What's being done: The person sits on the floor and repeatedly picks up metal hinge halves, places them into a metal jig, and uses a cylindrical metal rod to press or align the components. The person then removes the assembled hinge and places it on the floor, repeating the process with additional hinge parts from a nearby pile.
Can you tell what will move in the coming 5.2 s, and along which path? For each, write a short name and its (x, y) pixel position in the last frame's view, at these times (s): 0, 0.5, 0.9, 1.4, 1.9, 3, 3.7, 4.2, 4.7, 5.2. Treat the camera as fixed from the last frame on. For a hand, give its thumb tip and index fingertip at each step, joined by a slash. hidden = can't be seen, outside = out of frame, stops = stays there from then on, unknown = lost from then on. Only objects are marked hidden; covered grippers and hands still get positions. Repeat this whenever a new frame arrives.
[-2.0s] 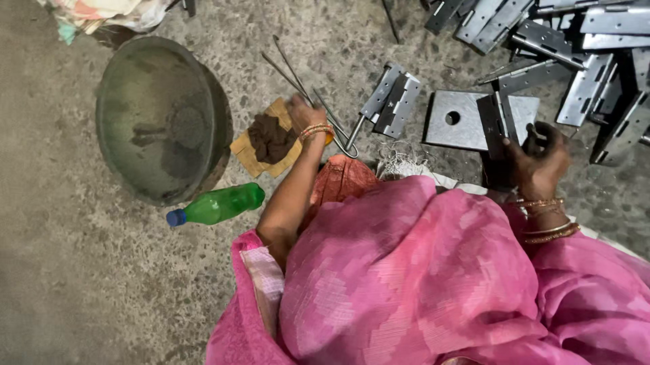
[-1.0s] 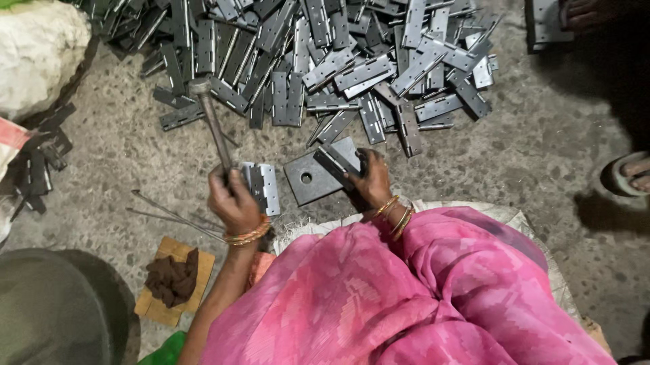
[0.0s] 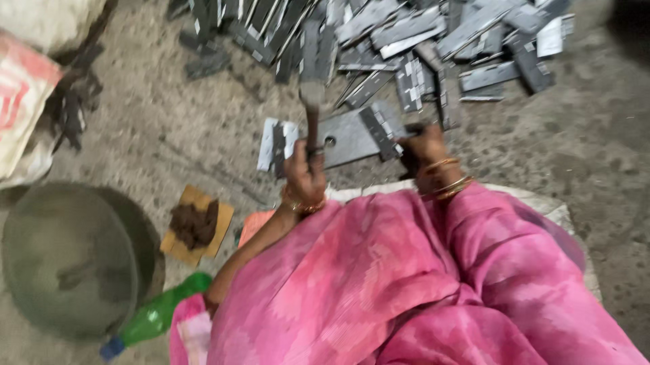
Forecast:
cylindrical metal rod with bolt head: (313, 127) (343, 123) (345, 150) (335, 153) (254, 80) (347, 120) (233, 134) (235, 149) stops
steel hinge: (380, 132) (382, 128) (383, 130) (382, 141) (362, 125) (366, 128) (352, 133) (320, 172) (288, 136) (289, 141)
left hand: (319, 153)/(317, 148) (331, 155)/(327, 159) (333, 171)/(326, 170) (324, 174)/(316, 173) (260, 120)/(262, 114) (335, 144)/(330, 138) (234, 154)/(232, 149) (322, 161)/(314, 150) (316, 139)/(308, 128) (320, 66)/(315, 45)
right hand: (393, 139)/(402, 127) (397, 140)/(414, 134) (398, 141)/(413, 134) (392, 141)/(392, 134) (373, 129)/(372, 117) (372, 131)/(368, 112) (371, 127)/(368, 131) (337, 169)/(333, 169) (409, 138)/(404, 130) (405, 146)/(401, 139)

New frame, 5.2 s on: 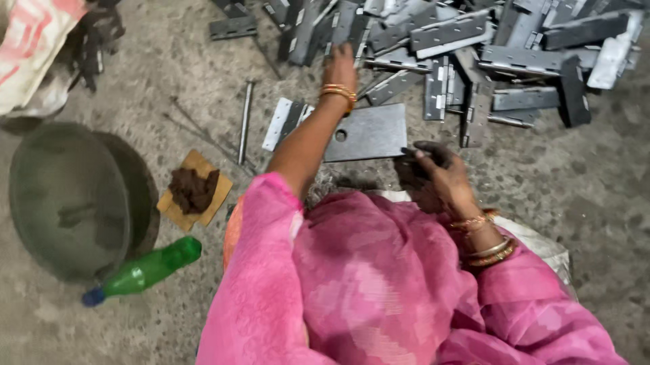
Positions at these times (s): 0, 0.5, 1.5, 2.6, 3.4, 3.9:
steel hinge: (352, 35) (342, 87) (351, 125) (381, 145) (353, 135) (355, 122)
left hand: (348, 53)/(347, 28) (349, 104)/(344, 102) (344, 150)/(339, 136) (363, 137)/(374, 144) (335, 139)/(355, 117) (337, 112)/(346, 89)
right hand: (419, 155)/(416, 146) (405, 150)/(402, 141) (388, 155)/(387, 151) (391, 150)/(389, 138) (429, 123)/(421, 115) (418, 135)/(414, 121)

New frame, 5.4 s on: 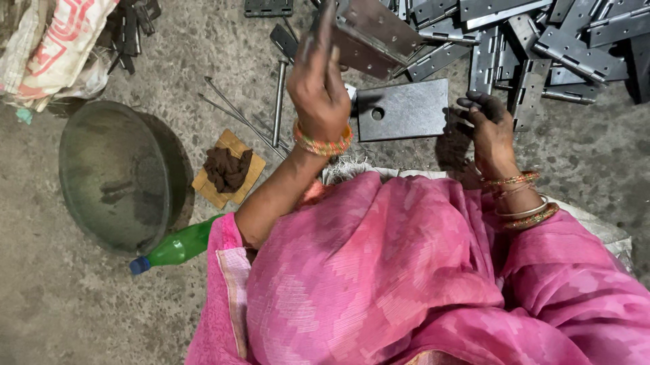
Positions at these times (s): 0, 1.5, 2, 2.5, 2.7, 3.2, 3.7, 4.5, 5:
steel hinge: (371, 36) (323, 119) stops
steel hinge: (375, 16) (375, 16) (379, 23) (370, 54) (340, 22) (389, 105) (443, 112) (424, 122) (470, 109)
left hand: (328, 62)/(329, 31) (356, 53)/(363, 36) (377, 42)/(366, 20) (367, 55)/(364, 45) (346, 37)/(327, 13) (384, 133)/(377, 119) (422, 138)/(418, 131) (425, 138)/(421, 122) (287, 116)/(281, 109)
right hand: (472, 110)/(470, 95) (467, 124)/(462, 111) (463, 128)/(457, 114) (439, 126)/(430, 117) (436, 126)/(428, 117) (427, 132)/(422, 125) (434, 119)/(433, 112) (437, 120)/(432, 121) (468, 111)/(482, 102)

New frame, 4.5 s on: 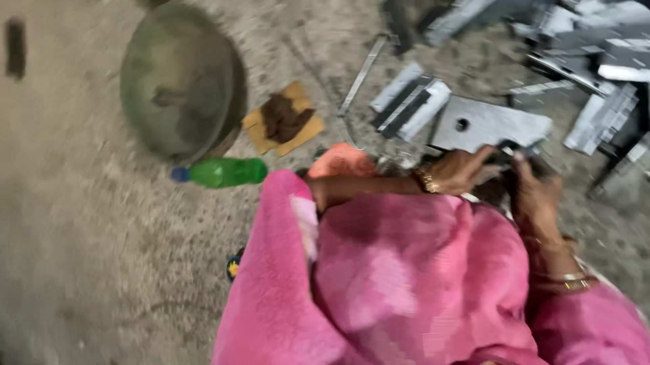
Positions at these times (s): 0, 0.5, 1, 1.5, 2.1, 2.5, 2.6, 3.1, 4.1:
cylindrical metal rod with bolt head: (363, 74) (368, 66) (360, 62) (584, 44) (500, 99) (468, 107) (478, 96) (506, 121) (467, 113)
steel hinge: (511, 154) (564, 161) (563, 141) (555, 140) (537, 140) (551, 142) (525, 139) (507, 134) (508, 143)
left hand: (495, 168)/(497, 150) (360, 91)/(357, 81) (360, 73)/(354, 77) (522, 80)/(511, 72) (479, 114)/(473, 114) (456, 119)/(448, 125) (466, 108)/(457, 114) (470, 141)/(464, 132) (433, 139)/(429, 136)
right hand: (517, 156)/(510, 154) (549, 159)/(567, 155) (544, 142)/(582, 143) (546, 156)/(567, 150) (519, 157)/(544, 150) (532, 156)/(560, 146) (526, 156)/(545, 143) (515, 159)/(525, 150) (513, 162)/(533, 155)

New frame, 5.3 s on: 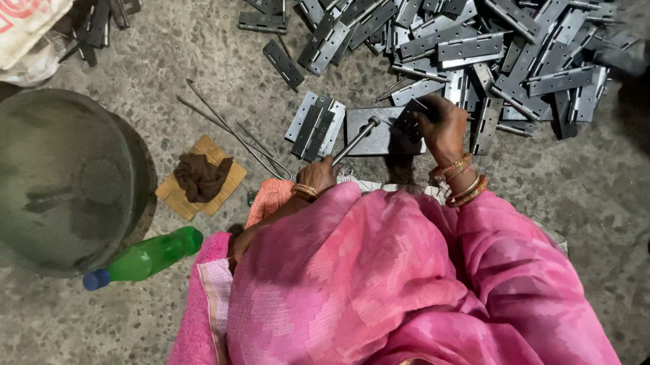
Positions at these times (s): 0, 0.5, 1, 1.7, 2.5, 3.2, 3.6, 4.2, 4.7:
cylindrical metal rod with bolt head: (352, 143) (348, 86) (407, 121) (411, 124) (394, 118) (259, 107) (277, 105) (286, 113) (286, 113)
steel hinge: (414, 117) (409, 121) (405, 121) (408, 129) (411, 128) (420, 134) (413, 138) (385, 161) (326, 114)
left hand: (339, 167)/(329, 165) (334, 107)/(333, 101) (381, 140)/(383, 124) (384, 138)/(385, 123) (370, 140)/(368, 128) (257, 123)/(250, 122) (276, 116)/(273, 113) (386, 167)/(376, 157) (321, 121)/(318, 121)
right hand: (416, 114)/(421, 100) (410, 124)/(413, 113) (409, 132)/(410, 119) (411, 127)/(416, 120) (415, 127)/(422, 115) (439, 129)/(426, 126) (432, 131)/(425, 126) (390, 158)/(387, 163) (395, 152)/(393, 145)

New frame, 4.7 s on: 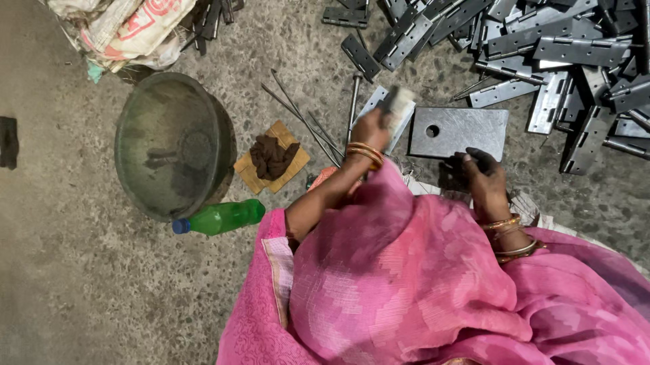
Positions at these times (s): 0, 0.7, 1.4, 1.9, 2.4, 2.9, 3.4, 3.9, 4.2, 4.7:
steel hinge: (396, 109) (386, 125) (381, 131) stops
steel hinge: (405, 42) (405, 42) (405, 42) (405, 42) (431, 62) (450, 127) (502, 159) (508, 144) (489, 141) (478, 135)
left hand: (389, 117)/(387, 116) (376, 152)/(376, 118) (383, 55)/(384, 43) (394, 55)/(390, 54) (426, 67)/(416, 50) (431, 127)/(428, 116) (489, 156)/(496, 150) (344, 117)/(347, 107) (350, 140)/(347, 123) (354, 132)/(346, 117)
right hand: (465, 158)/(464, 149) (396, 237)/(373, 205) (427, 233)/(412, 212) (456, 214)/(446, 198) (471, 178)/(466, 166) (497, 163)/(503, 149) (487, 162)/(498, 151) (502, 144)/(507, 140) (485, 141)/(498, 133) (472, 141)/(472, 128)

